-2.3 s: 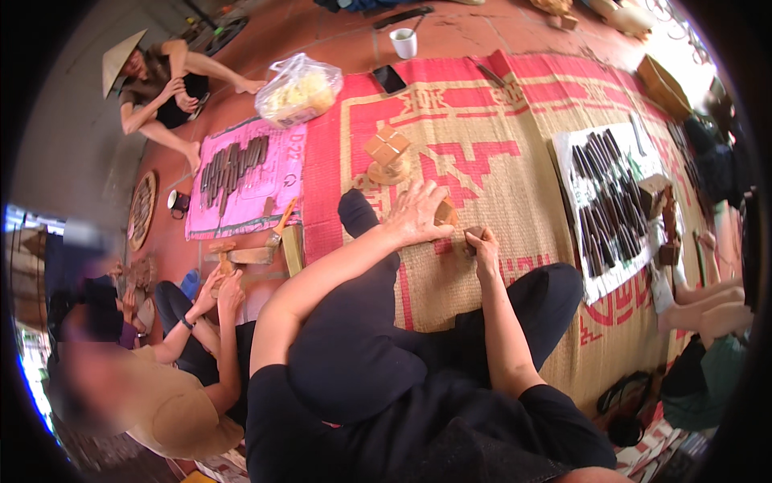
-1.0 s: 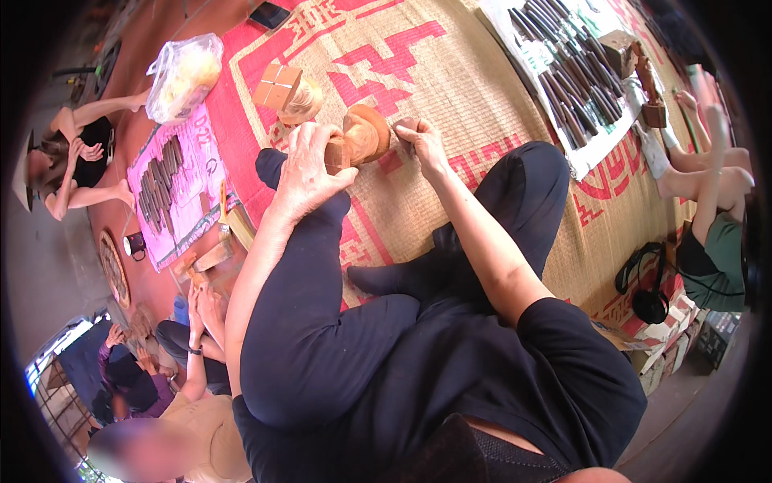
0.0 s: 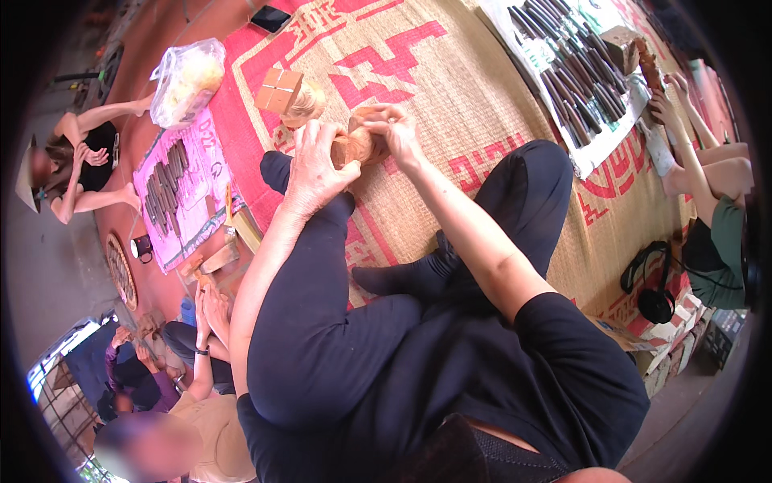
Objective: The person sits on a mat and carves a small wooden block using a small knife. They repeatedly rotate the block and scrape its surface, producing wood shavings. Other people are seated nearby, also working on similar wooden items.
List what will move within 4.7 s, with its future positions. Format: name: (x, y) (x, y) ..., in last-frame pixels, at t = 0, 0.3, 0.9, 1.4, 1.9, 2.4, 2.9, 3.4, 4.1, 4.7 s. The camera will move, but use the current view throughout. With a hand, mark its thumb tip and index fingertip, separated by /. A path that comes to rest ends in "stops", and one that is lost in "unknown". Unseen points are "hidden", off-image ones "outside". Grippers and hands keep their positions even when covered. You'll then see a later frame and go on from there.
carved wooden figurine with round base: (356, 142) (355, 145) (355, 144) (355, 143) (370, 144) (373, 144) (368, 149) (381, 155) (372, 155) (383, 156)

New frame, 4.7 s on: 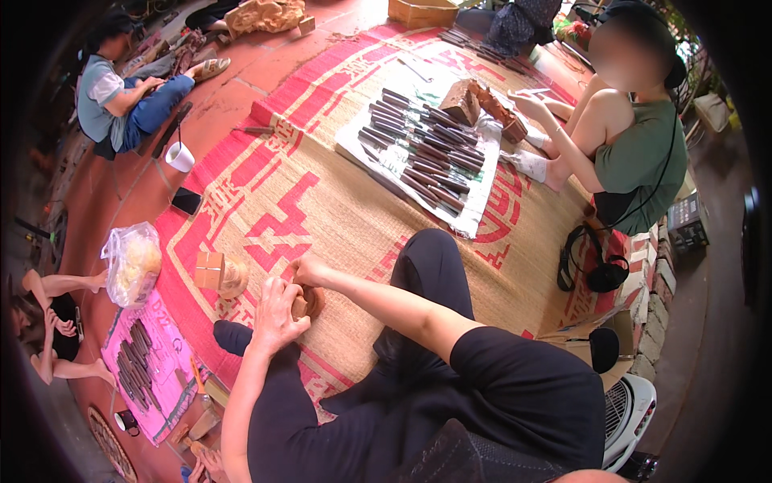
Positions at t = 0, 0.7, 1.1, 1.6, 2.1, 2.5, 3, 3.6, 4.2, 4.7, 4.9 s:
carved wooden figurine with round base: (302, 303) (292, 301) (288, 299) (288, 296) (291, 295) (291, 292) (289, 291) (288, 286) (295, 275) (288, 276) (285, 272)
small dark piece of sandpaper: hidden (292, 274) (294, 275) (301, 273) (308, 271) (308, 270) (305, 274) (309, 269) (311, 264) (313, 260) (314, 259)
left hand: (301, 317)/(296, 295) (294, 316)/(284, 294) (293, 316)/(282, 292) (294, 311)/(281, 288) (294, 309)/(280, 286) (294, 306)/(280, 284) (293, 300)/(280, 279) (293, 291)/(276, 271) (302, 277)/(281, 258) (299, 274)/(279, 257) (296, 275)/(275, 257)
right hand: (292, 284)/(295, 279) (287, 284)/(293, 279) (291, 281)/(296, 278) (297, 272)/(304, 271) (301, 274)/(308, 273) (302, 274)/(307, 273) (300, 275)/(306, 275) (303, 268)/(309, 269) (303, 265)/(312, 266) (296, 264)/(303, 263) (300, 264)/(306, 263)

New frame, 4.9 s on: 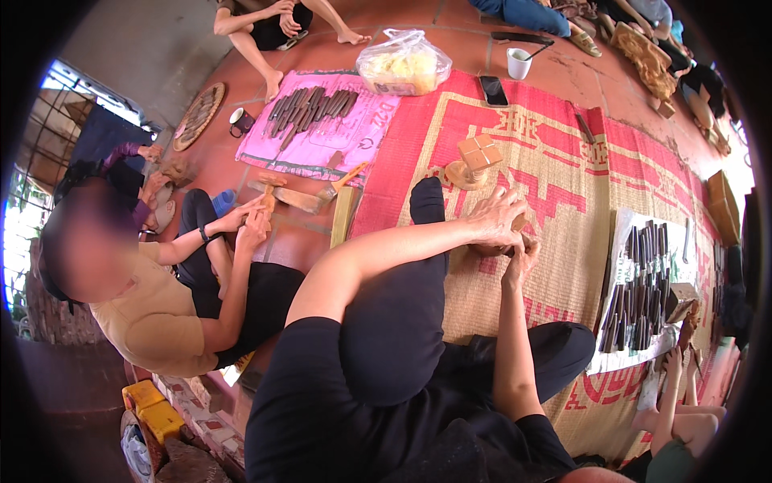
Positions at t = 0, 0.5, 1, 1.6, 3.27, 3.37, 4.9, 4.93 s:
small dark piece of sandpaper: (526, 245) (523, 244) (523, 244) (523, 242) (514, 249) (511, 249) (514, 261) (512, 262)
left hand: (514, 239)/(519, 211) (513, 238)/(517, 212) (514, 239)/(518, 212) (512, 239)/(516, 214) (498, 219)/(504, 197) (497, 218)/(503, 196) (503, 233)/(526, 193) (503, 234)/(525, 191)
right hand: (516, 235)/(519, 239) (517, 237)/(520, 242) (515, 235)/(518, 242) (514, 234)/(516, 237) (513, 243)/(521, 241) (510, 244)/(516, 240) (510, 253)/(513, 260) (511, 254)/(513, 260)

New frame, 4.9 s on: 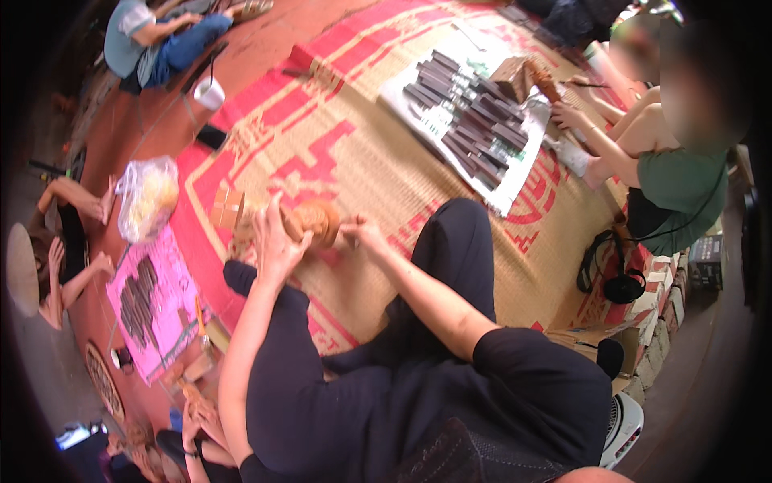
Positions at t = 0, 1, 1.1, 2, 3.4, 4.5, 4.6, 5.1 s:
small dark piece of sandpaper: (347, 229) (345, 225) (329, 224) (326, 224) (331, 223) (336, 221) (330, 214) (332, 208)
left hand: (306, 233)/(278, 191) (293, 254)/(277, 214) (294, 254)/(279, 214) (297, 254)/(287, 213) (303, 255)/(295, 210) stops
right hand: (339, 226)/(347, 228) (335, 220)/(341, 220) (321, 224)/(323, 224) (323, 223)/(325, 213) (325, 223)/(330, 218) (328, 223)/(334, 214) (325, 214)/(331, 206) (330, 207)/(336, 203)

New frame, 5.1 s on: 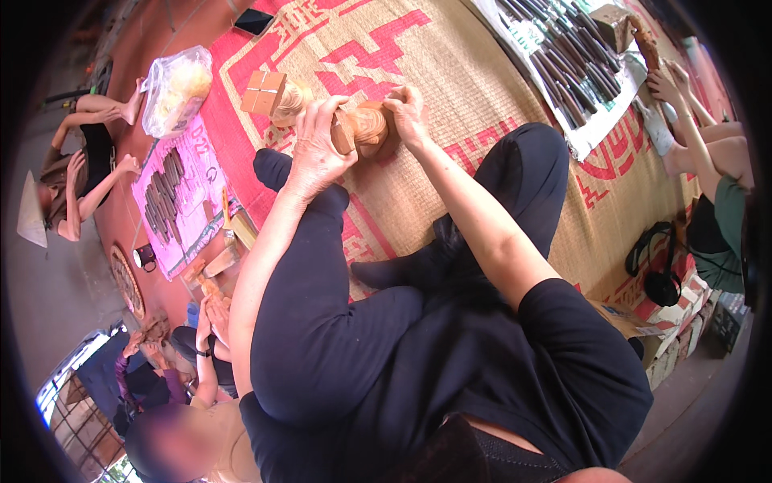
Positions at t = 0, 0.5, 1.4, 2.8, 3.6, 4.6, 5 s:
small dark piece of sandpaper: (391, 101) (388, 111) (367, 114) (362, 97) (364, 112) (379, 113) (387, 111)
left hand: (349, 145)/(346, 98) (349, 145)/(346, 96) (350, 145)/(346, 96) (344, 144)/(342, 95) (353, 143)/(344, 96) (366, 141)/(353, 91) (364, 139)/(352, 90)
right hand: (389, 100)/(396, 96) (382, 113)/(388, 111) (357, 119)/(364, 116) (353, 102)/(362, 93) (354, 117)/(361, 106) (367, 118)/(368, 116) (380, 116)/(377, 103)

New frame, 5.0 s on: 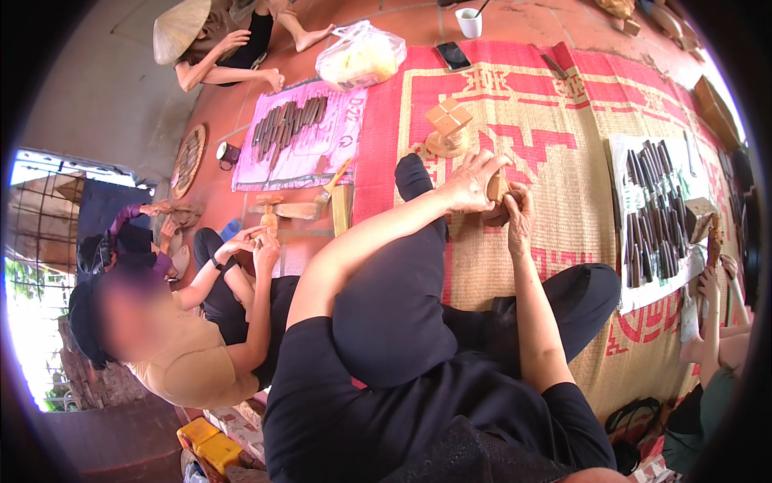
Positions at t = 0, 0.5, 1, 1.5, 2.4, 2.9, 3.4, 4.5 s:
small dark piece of sandpaper: (514, 196) (512, 194) (521, 193) (524, 192) (525, 180) (521, 174) hidden (527, 196)
right hand: (507, 196)/(510, 185) (503, 196)/(506, 192) (512, 189)/(517, 182) (518, 188)/(520, 185) (522, 175)/(521, 174) (515, 171)/(513, 171) (509, 173)/(506, 173) (522, 193)/(529, 191)

